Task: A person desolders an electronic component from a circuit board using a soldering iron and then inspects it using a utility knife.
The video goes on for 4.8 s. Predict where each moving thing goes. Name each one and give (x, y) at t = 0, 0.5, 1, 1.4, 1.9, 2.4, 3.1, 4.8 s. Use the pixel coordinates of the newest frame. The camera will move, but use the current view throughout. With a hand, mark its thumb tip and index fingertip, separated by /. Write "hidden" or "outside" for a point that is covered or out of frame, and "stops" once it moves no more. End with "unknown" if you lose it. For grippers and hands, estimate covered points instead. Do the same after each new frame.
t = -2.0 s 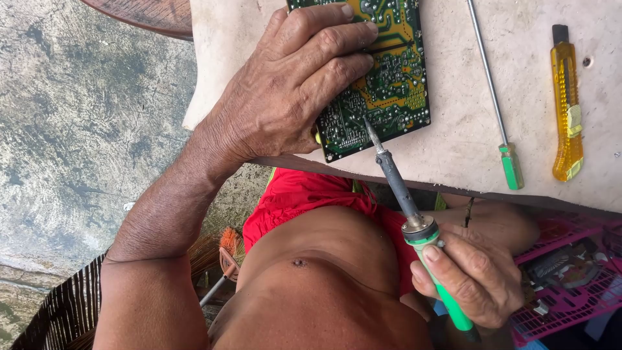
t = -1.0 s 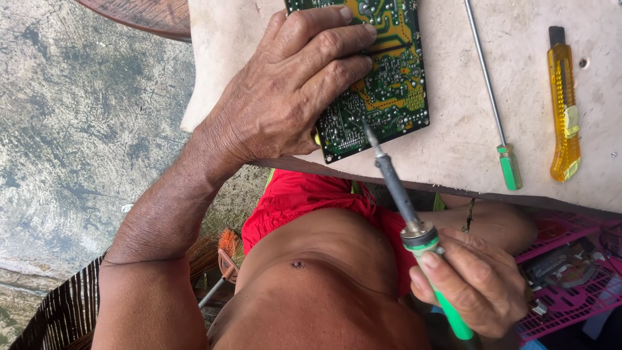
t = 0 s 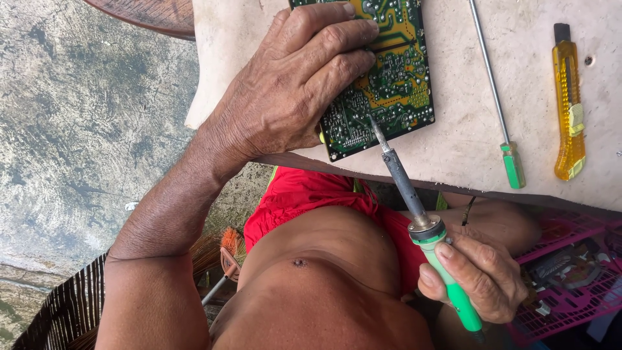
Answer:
green circuit board: (380, 72) (380, 72) (379, 70) (378, 71) (380, 74) (422, 86) hidden outside
green-handled soldering iron: (427, 228) (426, 229) (421, 228) (423, 228) (425, 228) (532, 171) outside hidden
left hand: (356, 79)/(370, 59) (358, 82)/(371, 58) (360, 88)/(372, 59) (367, 101)/(373, 58) (350, 88)/(374, 62) (376, 107)/(449, 15) unknown
right hand: (431, 265)/(442, 248) (428, 267)/(443, 249) (423, 264)/(436, 251) (424, 265)/(437, 250) (430, 267)/(442, 250) (470, 227)/(530, 226) (569, 71)/outside unknown

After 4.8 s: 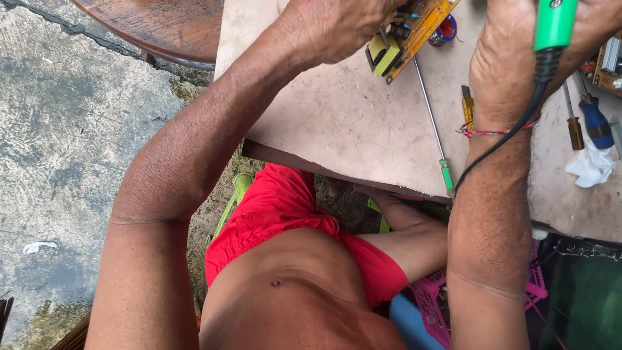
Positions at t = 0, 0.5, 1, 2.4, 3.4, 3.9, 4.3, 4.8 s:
green circuit board: (410, 31) (406, 12) (402, 37) (323, 66) (322, 63) (324, 58) (327, 57) (329, 57)
left hand: outside/(416, 20) outside (394, 17)/(387, 16) (304, 102)/(288, 107) (305, 108)/(286, 109) (301, 105)/(286, 104) (299, 101)/(281, 104) (296, 99)/(282, 101)

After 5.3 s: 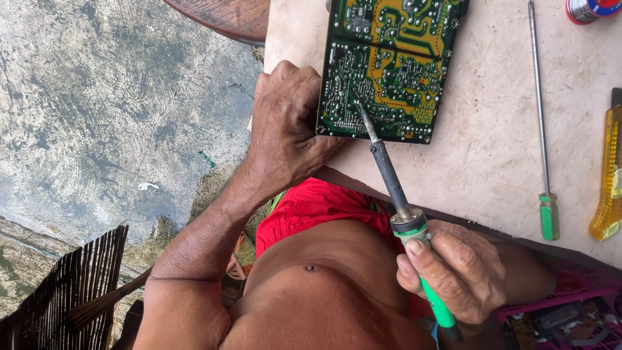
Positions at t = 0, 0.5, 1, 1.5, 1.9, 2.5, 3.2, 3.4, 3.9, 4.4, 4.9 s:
green-handled soldering iron: (408, 223) (417, 216) (407, 225) (412, 224) (413, 224) (419, 227) (418, 224) (418, 223) (431, 206) (415, 224) (410, 222)
left hand: (351, 113)/(322, 119) (354, 119)/(325, 120) (347, 121)/(333, 116) (351, 120)/(326, 117) (353, 117)/(324, 119) (352, 121)/(326, 118) (353, 120)/(328, 117) (353, 119)/(336, 117) (342, 122)/(323, 115) (338, 125)/(323, 113) (343, 123)/(321, 114)
right hand: (407, 260)/(411, 244) (412, 254)/(413, 245) (404, 259)/(406, 249) (408, 258)/(413, 249) (409, 260)/(414, 249) (414, 260)/(420, 251) (414, 258)/(419, 246) (414, 258)/(422, 245) (412, 248)/(432, 235) (409, 259)/(419, 244) (407, 249)/(406, 244)

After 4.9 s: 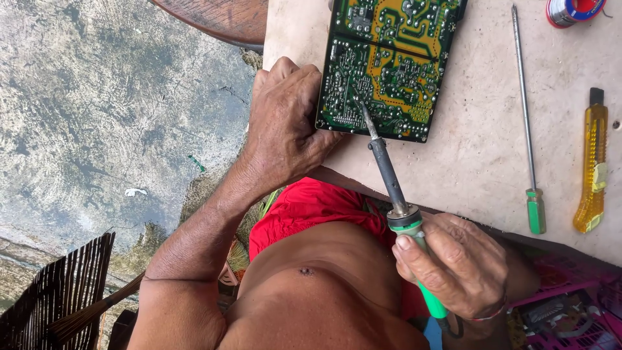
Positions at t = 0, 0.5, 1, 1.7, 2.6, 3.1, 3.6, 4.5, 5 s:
green-handled soldering iron: (404, 218) (421, 210) (426, 207) (428, 207) (417, 214) (404, 224) (409, 224) (420, 216) (441, 206)
left hand: (337, 122)/(315, 113) (334, 119)/(317, 115) (339, 113)/(316, 115) (338, 124)/(316, 113) (353, 122)/(316, 115) (347, 129)/(319, 112) (348, 134)/(325, 116) (344, 132)/(320, 116) (342, 130)/(318, 116)
right hand: (402, 245)/(401, 240) (420, 246)/(432, 231) (427, 242)/(442, 228) (433, 243)/(448, 228) (418, 249)/(424, 233) (405, 258)/(417, 241) (410, 262)/(424, 245) (420, 255)/(433, 238) (452, 241)/(459, 225)

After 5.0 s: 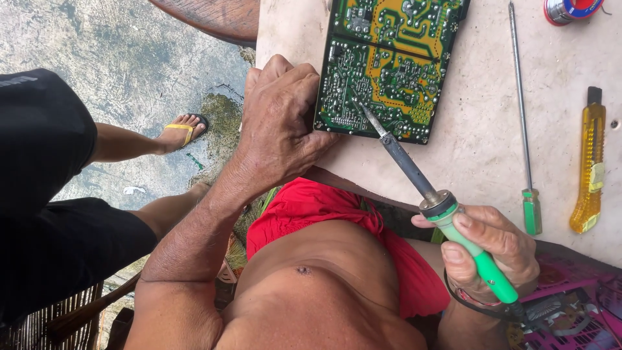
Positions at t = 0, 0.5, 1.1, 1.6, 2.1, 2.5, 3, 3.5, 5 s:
green circuit board: (387, 58) (389, 57) (439, 44) (501, 34) (420, 67) (418, 76) stops
green-handled soldering iron: (438, 206) (451, 140) (524, 80) outside (534, 99) (510, 154) (530, 156) (530, 175) outside
small black capacitor: hidden hidden hidden (463, 91) (448, 215) (482, 200) (502, 147) (460, 134) (432, 150)
left hand: (338, 129)/(314, 115) (338, 131)/(320, 120) (413, 108)/(407, 93) (462, 107)/(455, 91) (439, 234)/(440, 204) (473, 218)/(483, 188) (490, 167)/(494, 142) (464, 147)/(450, 133) (427, 158)/(431, 138)
right hand: (449, 241)/(457, 226) (401, 185)/(432, 177) (460, 129)/(492, 116) (533, 91)/(591, 80) (475, 139)/(516, 127) (461, 192)/(496, 181) (475, 195)/(510, 180) (472, 213)/(509, 201) (584, 177)/outside

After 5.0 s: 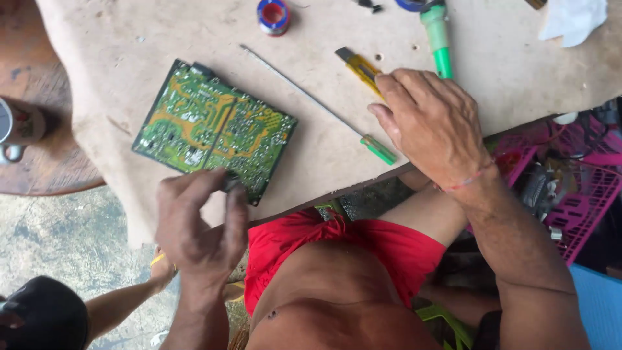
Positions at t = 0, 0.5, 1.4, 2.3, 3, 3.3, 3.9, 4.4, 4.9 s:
yellow utility knife: (364, 73) (367, 82) (332, 188) (351, 210) (343, 219) (324, 223) (329, 215) (322, 210) (376, 212)
small black capacitor: (231, 182) (247, 183) (279, 185) (294, 219) (291, 202) (286, 212) (285, 223) (281, 226) (285, 199)
left hand: (234, 188)/(220, 176) (255, 185)/(248, 168) (282, 197)/(277, 174) (293, 232)/(301, 206) (289, 217)/(293, 193) (283, 230)/(293, 206) (285, 235)/(291, 219) (277, 244)/(290, 224) (282, 218)/(289, 202)
right hand: (376, 112)/(379, 85) (322, 128)/(322, 102) (323, 197)/(315, 162) (330, 224)/(330, 202) (349, 237)/(328, 189) (329, 240)/(312, 197) (324, 233)/(316, 196) (326, 230)/(317, 190) (383, 205)/(385, 164)

